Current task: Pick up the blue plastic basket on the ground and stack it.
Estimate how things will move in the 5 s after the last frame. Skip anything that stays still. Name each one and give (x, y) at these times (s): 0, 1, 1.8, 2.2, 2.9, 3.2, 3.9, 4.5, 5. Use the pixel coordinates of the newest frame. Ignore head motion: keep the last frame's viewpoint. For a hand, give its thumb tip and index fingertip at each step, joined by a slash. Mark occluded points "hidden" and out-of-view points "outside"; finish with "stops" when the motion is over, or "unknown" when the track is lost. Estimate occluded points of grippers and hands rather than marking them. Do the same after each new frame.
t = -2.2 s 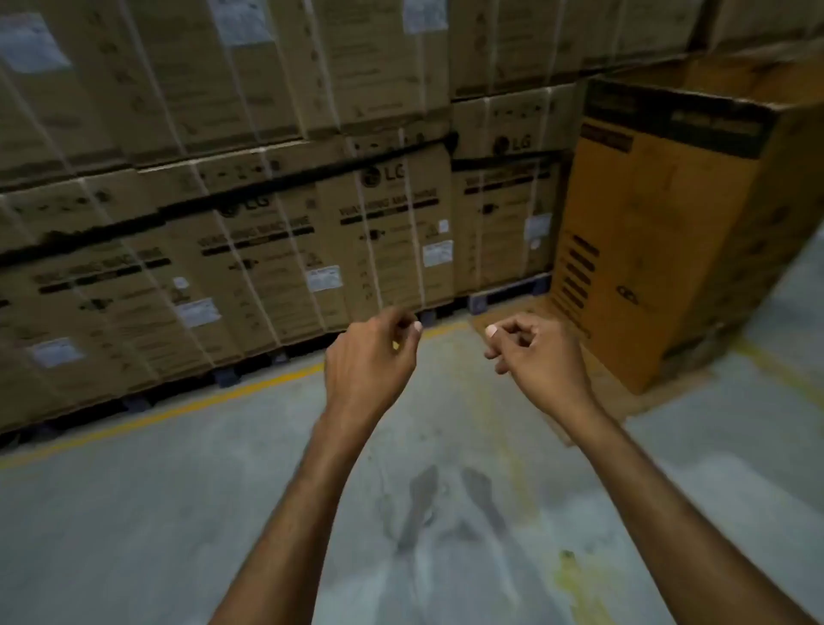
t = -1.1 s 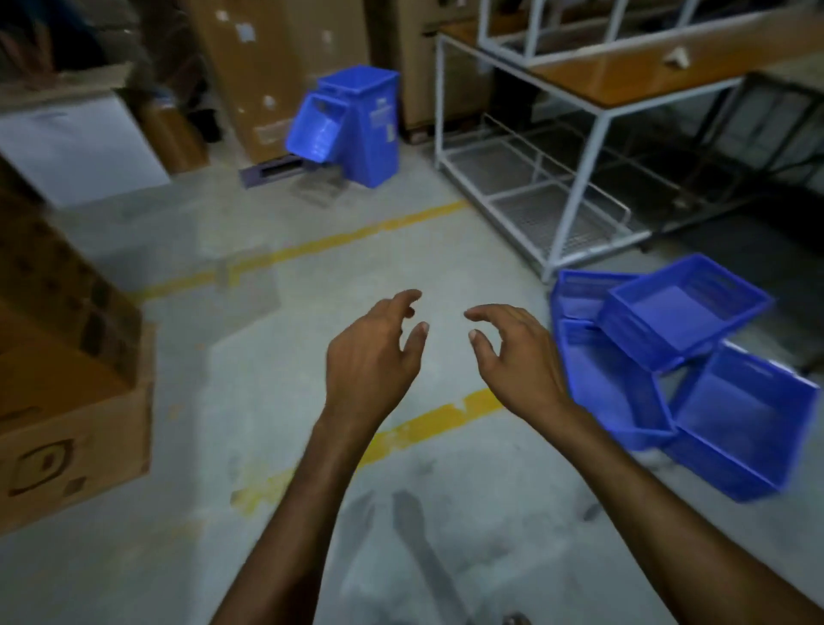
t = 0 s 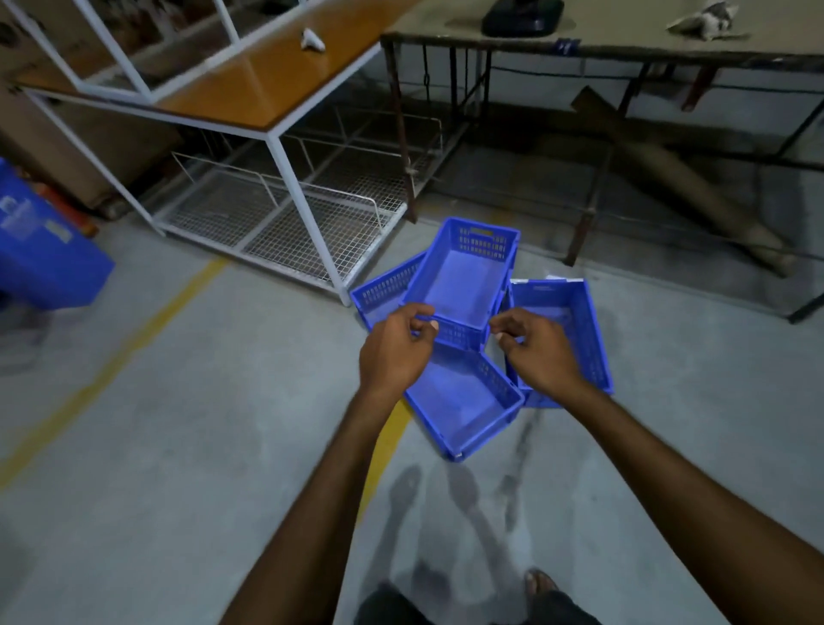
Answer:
blue plastic basket: (463, 278) (452, 273) (460, 288) (463, 329) (473, 331) (504, 420) outside hidden hidden
left hand: (431, 325)/(432, 315) (392, 297)/(393, 287) (397, 242)/(398, 262) (420, 267)/(418, 268) (398, 266)/(390, 271) (429, 306)/(422, 306) outside unknown
right hand: (500, 339)/(490, 330) (422, 323)/(431, 307) (443, 287)/(445, 283) (449, 291)/(459, 291) (495, 344)/(504, 347) (452, 486)/(473, 501) unknown

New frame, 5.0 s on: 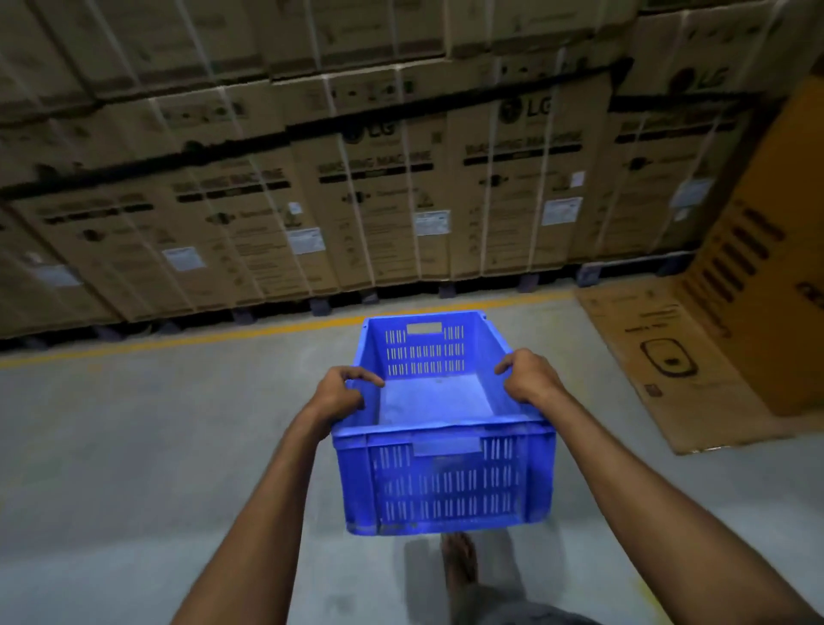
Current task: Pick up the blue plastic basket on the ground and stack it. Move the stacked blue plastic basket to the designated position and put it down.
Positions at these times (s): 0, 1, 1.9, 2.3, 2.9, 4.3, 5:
blue plastic basket: (440, 419) (418, 350) (373, 347) (368, 375) (452, 369) (451, 355) (467, 353)
left hand: (357, 411)/(380, 394) (342, 265)/(355, 255) (335, 255)/(332, 266) (349, 307)/(353, 308) (381, 342)/(401, 331) (374, 329)/(393, 311) (269, 260)/(283, 258)
right hand: (517, 384)/(498, 370) (406, 316)/(417, 323) (335, 311)/(331, 314) (333, 351)/(352, 353) (378, 361)/(400, 367) (372, 353)/(391, 359) (258, 265)/(264, 270)

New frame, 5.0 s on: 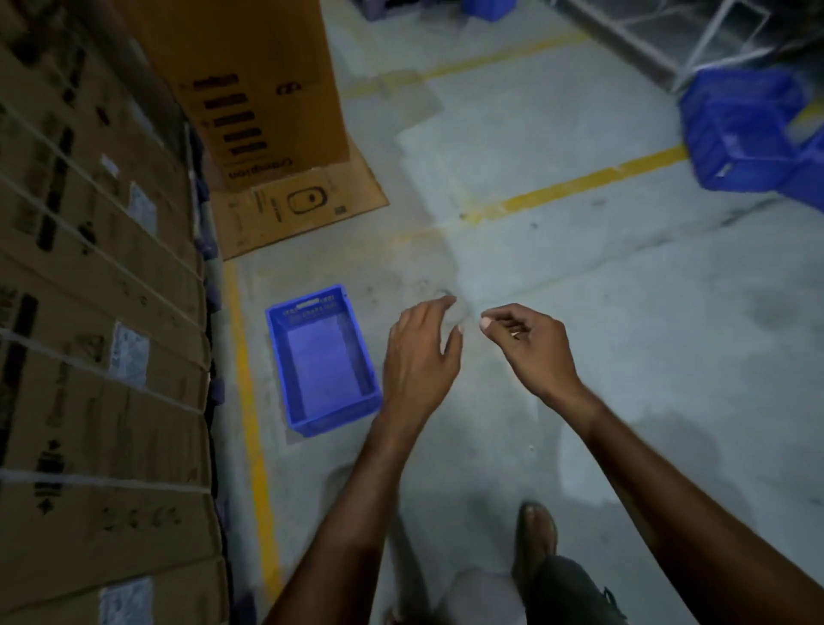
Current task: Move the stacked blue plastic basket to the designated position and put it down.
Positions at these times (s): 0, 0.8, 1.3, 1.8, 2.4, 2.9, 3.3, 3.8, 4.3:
blue plastic basket with barcode sticker: (740, 148) (740, 148) (740, 148) (740, 148) (740, 148) (740, 148) (740, 148) (732, 145) (774, 104)
left hand: (456, 327)/(449, 300) outside outside outside outside outside (790, 91)/(783, 84) (770, 125)/(762, 121) (764, 89)/(745, 87)
right hand: (485, 321)/(483, 320) outside outside outside outside outside (806, 111)/(803, 107) (780, 141)/(785, 139) (822, 75)/outside

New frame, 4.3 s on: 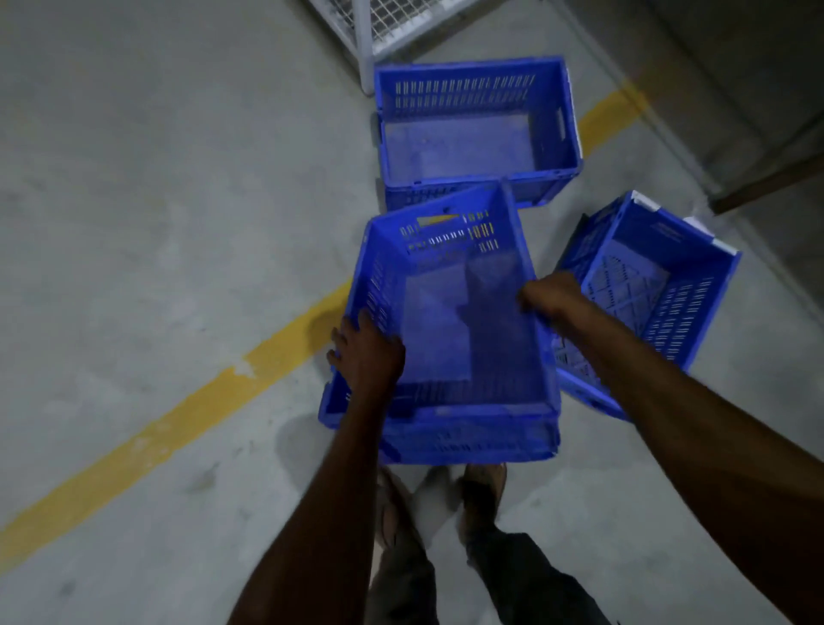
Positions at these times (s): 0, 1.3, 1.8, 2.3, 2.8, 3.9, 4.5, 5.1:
blue plastic basket with barcode sticker: (451, 325) outside hidden hidden hidden hidden outside outside

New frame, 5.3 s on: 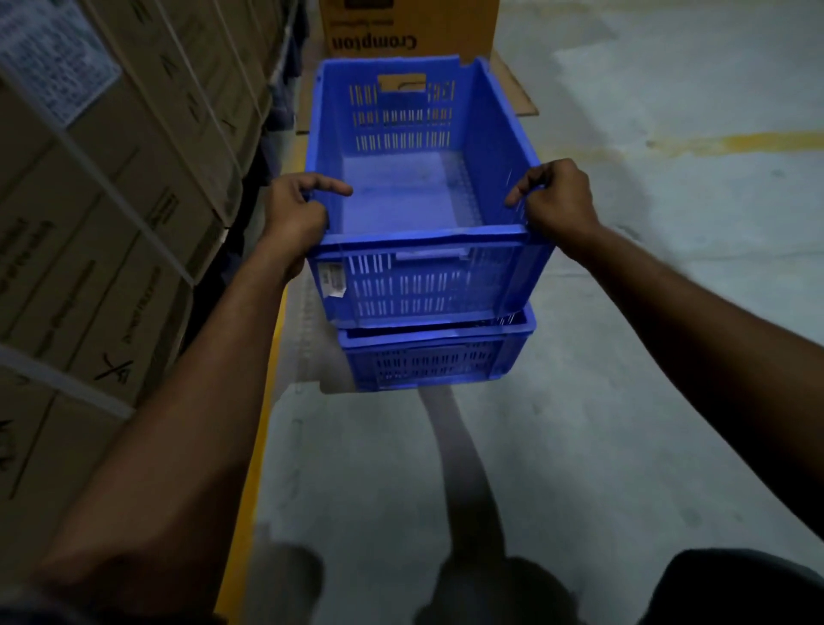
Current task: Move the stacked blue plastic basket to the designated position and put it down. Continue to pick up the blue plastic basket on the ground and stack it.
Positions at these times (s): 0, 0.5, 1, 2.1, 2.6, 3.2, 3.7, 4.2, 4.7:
blue plastic basket with barcode sticker: (422, 193) (418, 195) (426, 200) (431, 220) (431, 220) (429, 165) (436, 144) stops
left hand: (316, 224)/(347, 197) (384, 254)/(363, 231) (394, 266)/(373, 240) (392, 284)/(372, 254) (397, 288)/(374, 264) (396, 273)/(395, 205) unknown
right hand: (543, 207)/(508, 200) (501, 256)/(514, 219) (516, 271)/(533, 247) (515, 277)/(525, 254) (515, 277)/(524, 258) (554, 250)/(541, 212) unknown

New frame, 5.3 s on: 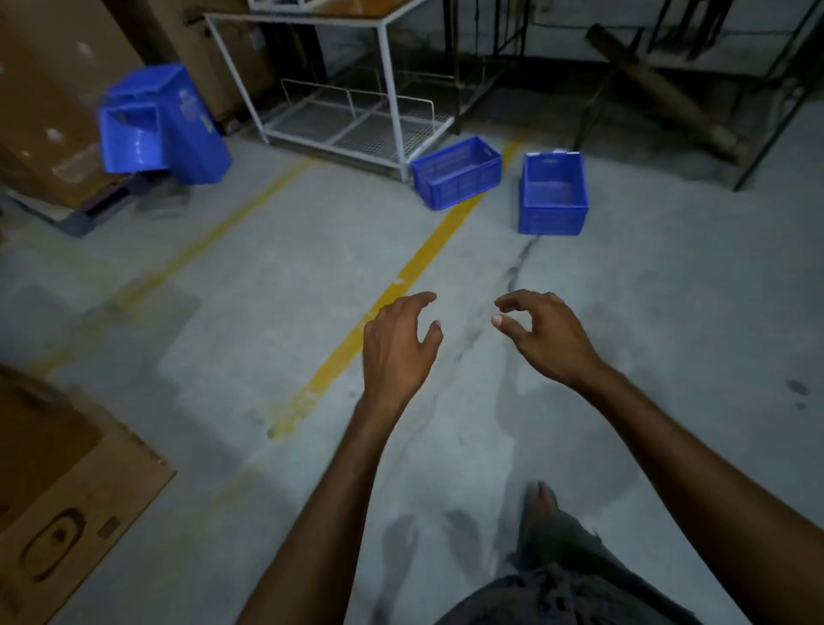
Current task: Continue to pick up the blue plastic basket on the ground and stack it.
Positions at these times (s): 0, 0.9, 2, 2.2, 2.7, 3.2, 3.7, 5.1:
blue lattice-bottom basket with white tape: (552, 193) (552, 193) (552, 193) (552, 193) (551, 193) (560, 174) (535, 148) (515, 302)
left hand: (439, 313)/(435, 287) (504, 101)/(503, 91) (553, 141)/(551, 140) (545, 171)/(542, 169) (536, 195)/(533, 195) (533, 135)/(531, 141) (507, 128)/(506, 128) (503, 275)/(495, 317)
right hand: (499, 306)/(501, 298) (529, 108)/(530, 108) (580, 146)/(578, 149) (573, 175)/(571, 176) (568, 195)/(570, 193) (588, 134)/(586, 134) (566, 84)/(565, 84) (529, 234)/(515, 237)

